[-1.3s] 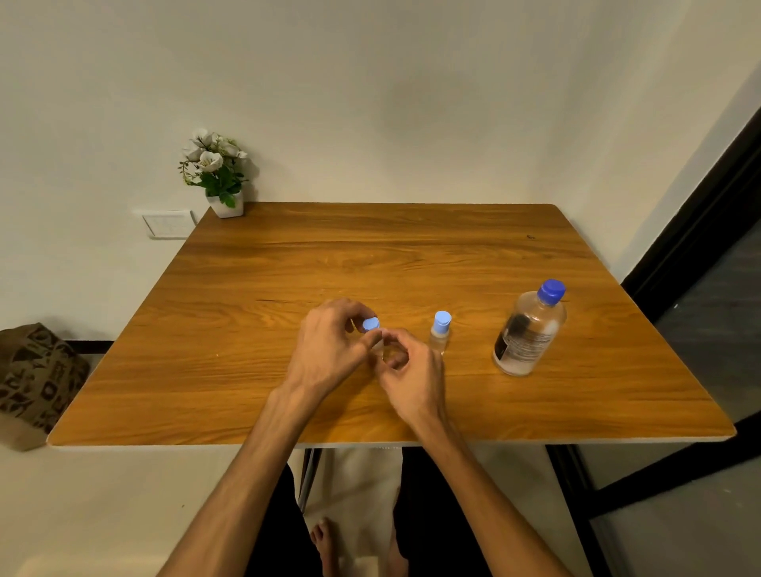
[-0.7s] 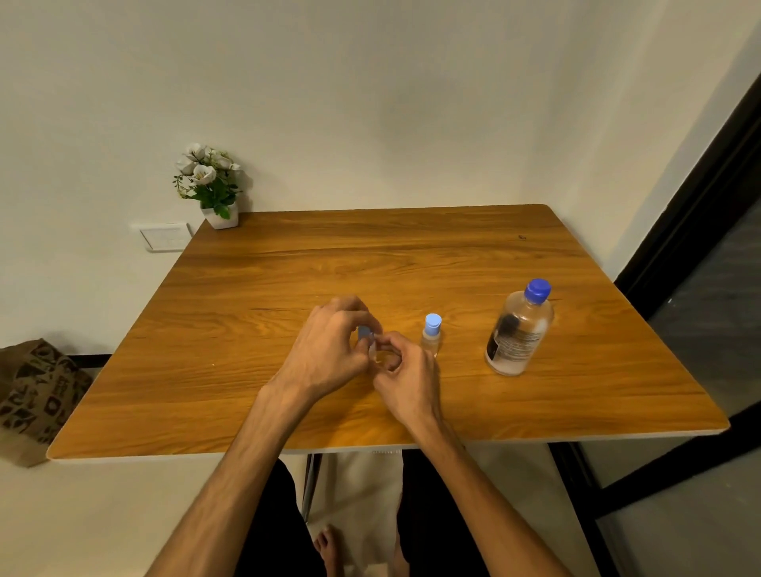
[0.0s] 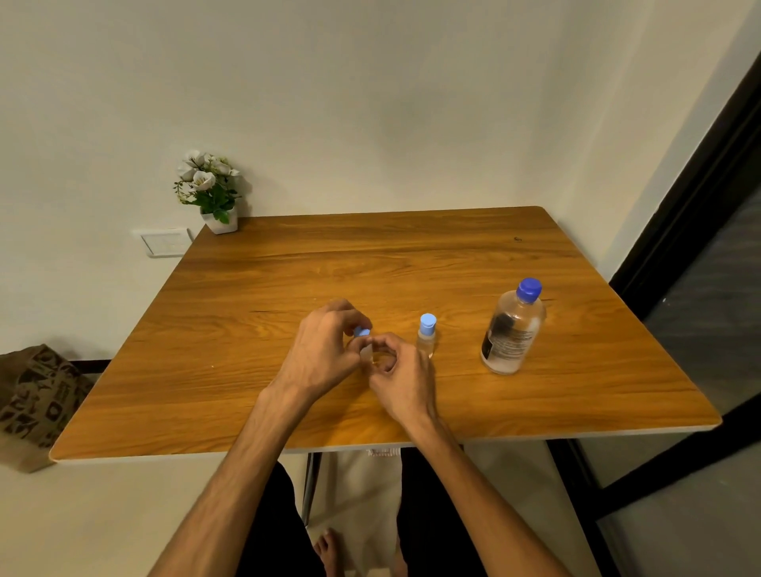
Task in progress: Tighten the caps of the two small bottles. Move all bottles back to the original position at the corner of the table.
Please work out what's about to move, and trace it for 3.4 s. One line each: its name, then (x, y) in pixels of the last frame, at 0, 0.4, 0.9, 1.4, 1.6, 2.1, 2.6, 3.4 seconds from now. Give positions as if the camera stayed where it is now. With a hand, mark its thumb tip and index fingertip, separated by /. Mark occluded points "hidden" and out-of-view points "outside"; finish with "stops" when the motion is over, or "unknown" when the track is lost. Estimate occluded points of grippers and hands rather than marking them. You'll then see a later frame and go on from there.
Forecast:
small clear bottle with light blue cap: (365, 346) (363, 346) (363, 346) (363, 346) (363, 346) (363, 346) (363, 346) (327, 274)
small clear bottle with light blue cap: (427, 334) (427, 334) (427, 334) (427, 334) (427, 334) (427, 334) (427, 334) (371, 270)
large clear bottle with dark blue cap: (512, 328) (512, 328) (513, 323) (377, 206) (305, 195) (263, 196) (264, 189) (264, 189)
left hand: (366, 341)/(370, 330) (387, 342)/(390, 318) (459, 333)/(459, 311) (375, 211)/(359, 202) (304, 196)/(289, 192) (266, 202)/(254, 198) (307, 264)/(314, 262) (335, 274)/(328, 272)
right hand: (358, 358)/(365, 343) (404, 359)/(417, 337) (485, 339)/(528, 311) (361, 221)/(374, 205) (293, 205)/(307, 196) (262, 208)/(276, 196) (349, 221)/(356, 216) (353, 277)/(365, 277)

